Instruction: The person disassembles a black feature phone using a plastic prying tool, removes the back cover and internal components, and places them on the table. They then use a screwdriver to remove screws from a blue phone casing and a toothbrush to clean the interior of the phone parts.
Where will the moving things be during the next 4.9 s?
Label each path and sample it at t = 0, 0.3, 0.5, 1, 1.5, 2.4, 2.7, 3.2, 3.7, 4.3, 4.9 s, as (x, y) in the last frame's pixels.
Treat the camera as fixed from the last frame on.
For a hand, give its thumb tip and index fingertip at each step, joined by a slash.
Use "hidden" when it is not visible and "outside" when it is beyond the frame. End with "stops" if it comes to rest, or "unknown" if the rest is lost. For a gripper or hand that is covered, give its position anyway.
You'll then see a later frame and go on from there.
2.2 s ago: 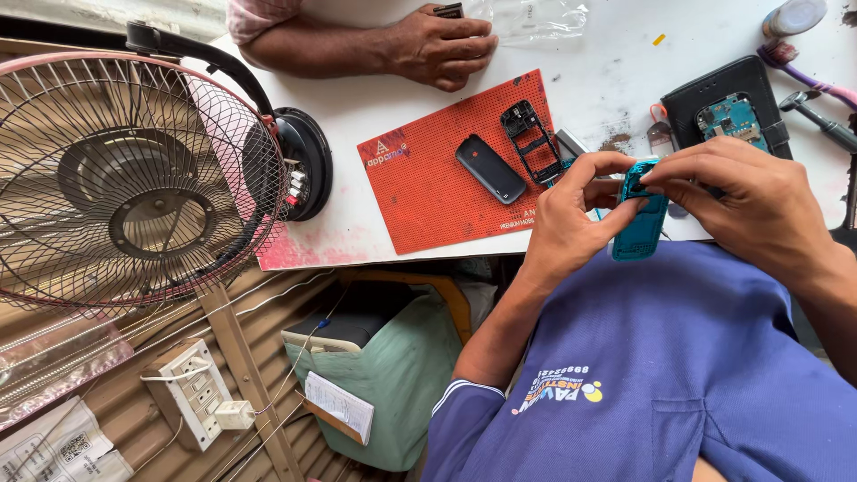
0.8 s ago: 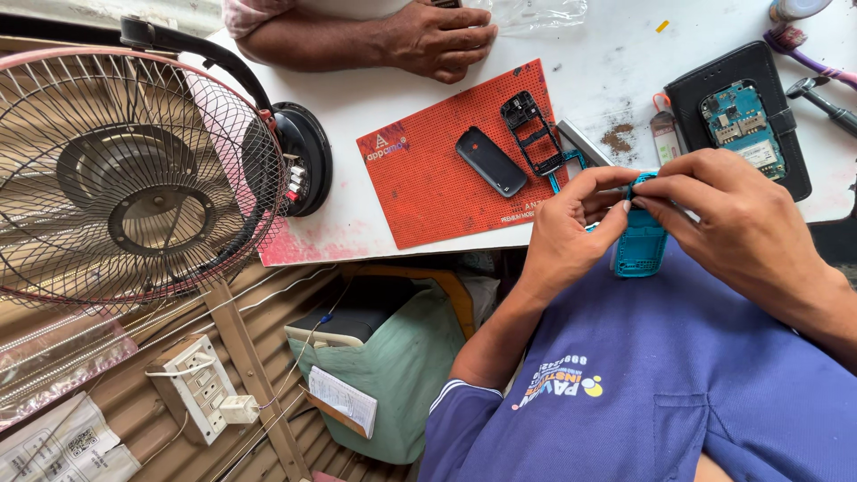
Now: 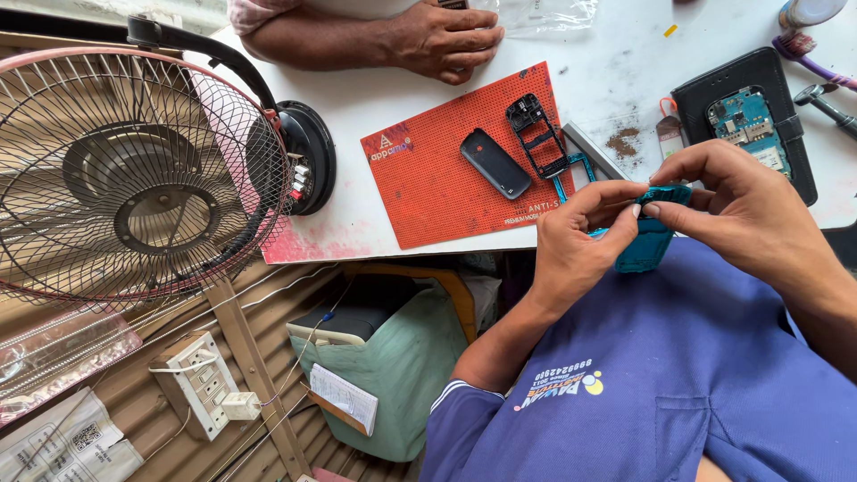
blue phone back housing: (649, 230) (650, 233) (651, 232) (650, 233) (646, 229) (622, 138) (625, 124) stops
black phone inner frame: (537, 135) (537, 135) (537, 135) (537, 135) (537, 135) (532, 146) (520, 137) (589, 217) (625, 239) (630, 244) (632, 248)
gray precision screwdriver: (840, 116) (840, 116) (840, 116) (840, 116) (840, 116) (840, 116) (840, 116) (842, 124) (791, 206) (712, 243) (692, 260)
left hand: (637, 210)/(641, 190) (639, 215)/(645, 191) (640, 213)/(644, 190) (638, 211)/(643, 187) (629, 209)/(636, 182) (529, 134)/(500, 111) (519, 127)/(493, 109) (578, 208)/(577, 165) (606, 205)/(622, 182) (609, 209)/(625, 186) (607, 206)/(621, 191)
right hand: (654, 205)/(654, 173) (657, 208)/(655, 178) (661, 207)/(659, 181) (656, 206)/(659, 180) (645, 205)/(652, 171) (596, 115)/(600, 96) (642, 140)/(642, 131) outside (738, 216)/(761, 188) (666, 239)/(674, 217) (659, 248)/(664, 230)

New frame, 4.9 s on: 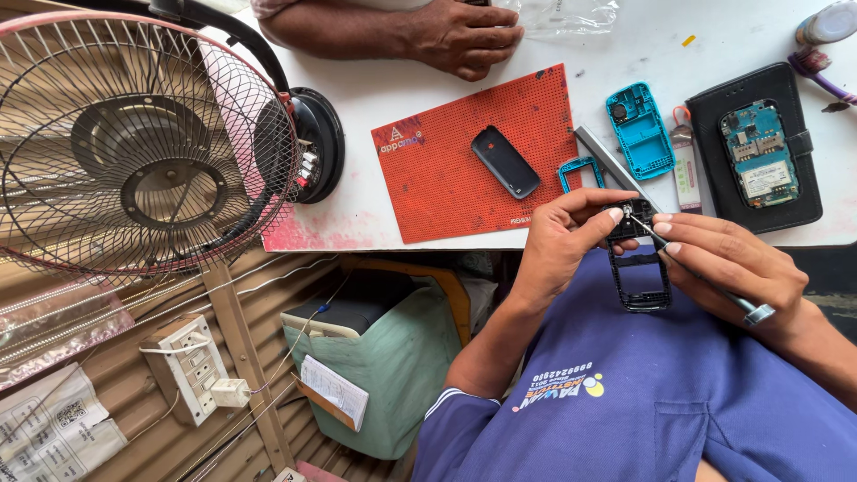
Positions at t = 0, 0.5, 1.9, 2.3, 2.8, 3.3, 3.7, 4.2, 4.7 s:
blue phone back housing: (640, 131) (640, 131) (640, 131) (640, 131) (640, 131) (638, 135) (670, 191) (678, 193) (679, 191)
black phone inner frame: (637, 256) (637, 255) (638, 234) (451, 190) (464, 184) stops
gray precision screwdriver: (699, 269) (714, 273) (730, 175) (775, 163) (785, 161) (794, 147) (741, 144) (729, 148) (730, 158)
tiny silver phone component: (627, 210) (629, 211) (652, 192) (691, 179) (698, 174) (707, 156) hidden hidden hidden
left hand: (615, 212)/(630, 199) (616, 213)/(629, 201) (611, 211)/(622, 183) (422, 177)/(419, 162) (548, 135)/(532, 119) (640, 129)/(609, 102) (670, 179)/(654, 136) (676, 181)/(668, 133) (666, 176)/(659, 138)
right hand: (664, 257)/(672, 239) (676, 263)/(690, 249) (669, 200)/(699, 186) (710, 189)/(738, 181) (717, 185)/(755, 178) (720, 163)/(757, 154) (688, 158)/(709, 148) (681, 166)/(698, 150) (687, 168)/(696, 165)

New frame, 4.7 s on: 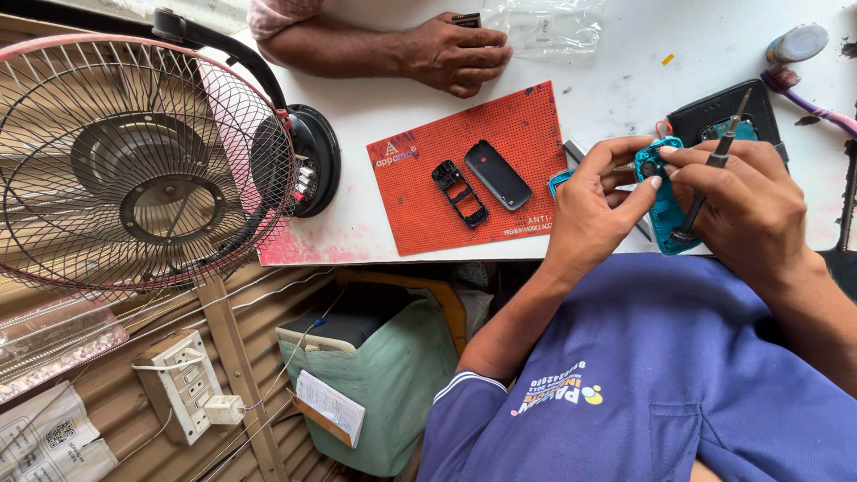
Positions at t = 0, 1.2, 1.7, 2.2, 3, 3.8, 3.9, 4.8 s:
blue phone back housing: (668, 197) (622, 187) (604, 186) (604, 186) (606, 186) (605, 202) (605, 220) (622, 242)
gray precision screwdriver: (715, 165) (717, 186) (672, 203) (680, 208) (684, 211) (680, 215) (677, 234) (680, 230)
left hand: (656, 183)/(648, 147) (602, 172)/(592, 126) (623, 185)/(578, 136) (605, 181)/(572, 140) (609, 180)/(574, 140) (620, 199)/(578, 161) (621, 212)/(583, 175) (595, 246)/(616, 193)
right hand: (674, 175)/(683, 172) (676, 196)/(694, 179) (636, 239)/(649, 220) (646, 234)/(661, 220) (646, 232)/(659, 221) (647, 243)/(662, 228) (646, 261)/(659, 244) (646, 255)/(661, 233)

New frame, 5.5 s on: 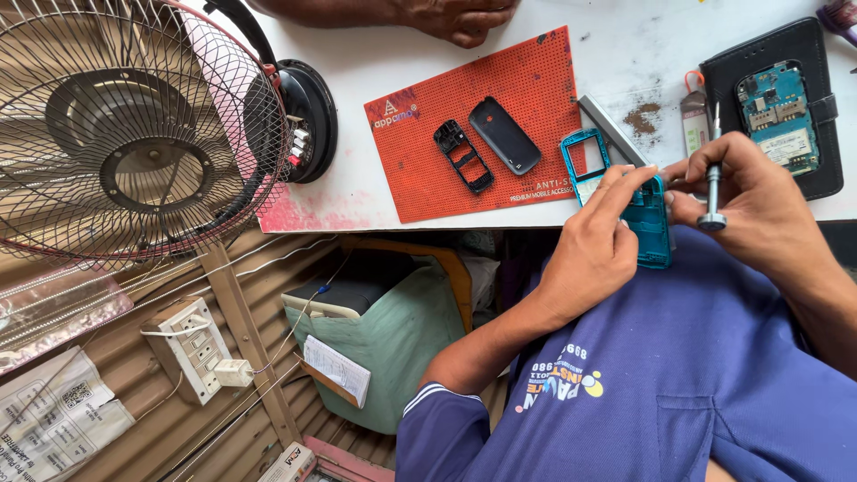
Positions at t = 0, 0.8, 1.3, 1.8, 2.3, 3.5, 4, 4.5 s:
blue phone back housing: (645, 221) (654, 209) (656, 211) (656, 213) (667, 213) stops
gray precision screwdriver: (714, 174) (730, 163) (734, 164) (735, 165) (757, 162) (759, 187) stops
left hand: (618, 225)/(651, 163) (678, 230)/(659, 167) (677, 230)/(665, 169) (678, 231)/(668, 167) (688, 235)/(683, 169) (659, 248)/(671, 171) (669, 242)/(675, 166) (668, 243)/(675, 169)
right hand: (668, 202)/(692, 179) (680, 193)/(706, 171) (687, 189)/(710, 168) (685, 189)/(708, 171) (700, 185)/(724, 165) (712, 214)/(731, 192) (722, 218)/(736, 196) (710, 220)/(736, 201)

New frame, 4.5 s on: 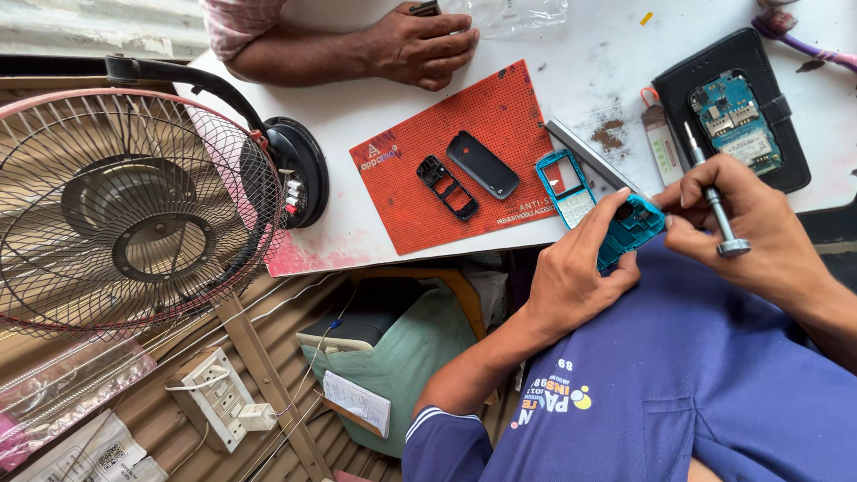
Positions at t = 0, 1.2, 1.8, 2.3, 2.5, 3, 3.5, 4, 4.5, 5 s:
blue phone back housing: (629, 229) (635, 233) (635, 241) (598, 233) (588, 243) (591, 249) (593, 254) (605, 257) (609, 259) (633, 265)
gray precision screwdriver: (711, 193) (715, 198) (698, 193) (699, 218) (685, 233) (686, 238) (691, 246) (686, 242) (673, 228) (684, 198)
left hand: (630, 255)/(622, 188) (610, 255)/(631, 203) (603, 268)/(633, 212) (582, 251)/(545, 183) (571, 247)/(545, 193) (579, 249)/(555, 199) (581, 254)/(560, 201) (582, 257)/(574, 207) (571, 262)/(589, 204) (595, 267)/(615, 210)
right hand: (671, 226)/(692, 206) (674, 229)/(689, 210) (661, 226)/(669, 205) (660, 254)/(678, 234) (651, 265)/(662, 244) (654, 269)/(667, 251) (663, 274)/(669, 257) (657, 276)/(668, 255) (646, 262)/(654, 239) (644, 233)/(662, 209)

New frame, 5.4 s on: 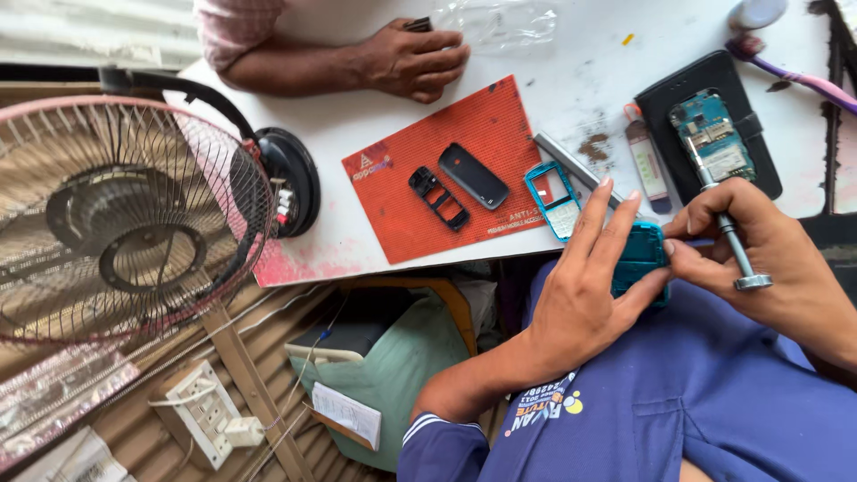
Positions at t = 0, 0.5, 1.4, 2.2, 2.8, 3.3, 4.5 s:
blue phone back housing: (640, 264) (652, 263) (643, 224) (627, 264) (584, 241) (595, 246) (588, 238)
gray precision screwdriver: (722, 216) (733, 207) (756, 196) (700, 215) (668, 233) (655, 229) (641, 208)
left hand: (664, 276)/(630, 198) (680, 278)/(649, 209) (638, 249)/(628, 192) (606, 282)/(629, 238) (608, 277)/(545, 195) (627, 285)/(569, 194) (613, 286)/(566, 179)
right hand: (675, 254)/(699, 230) (682, 235)/(707, 216) (692, 228)/(727, 198) (666, 258)/(670, 228) (634, 275)/(646, 246) (624, 267)/(637, 239) (606, 238)/(619, 212)

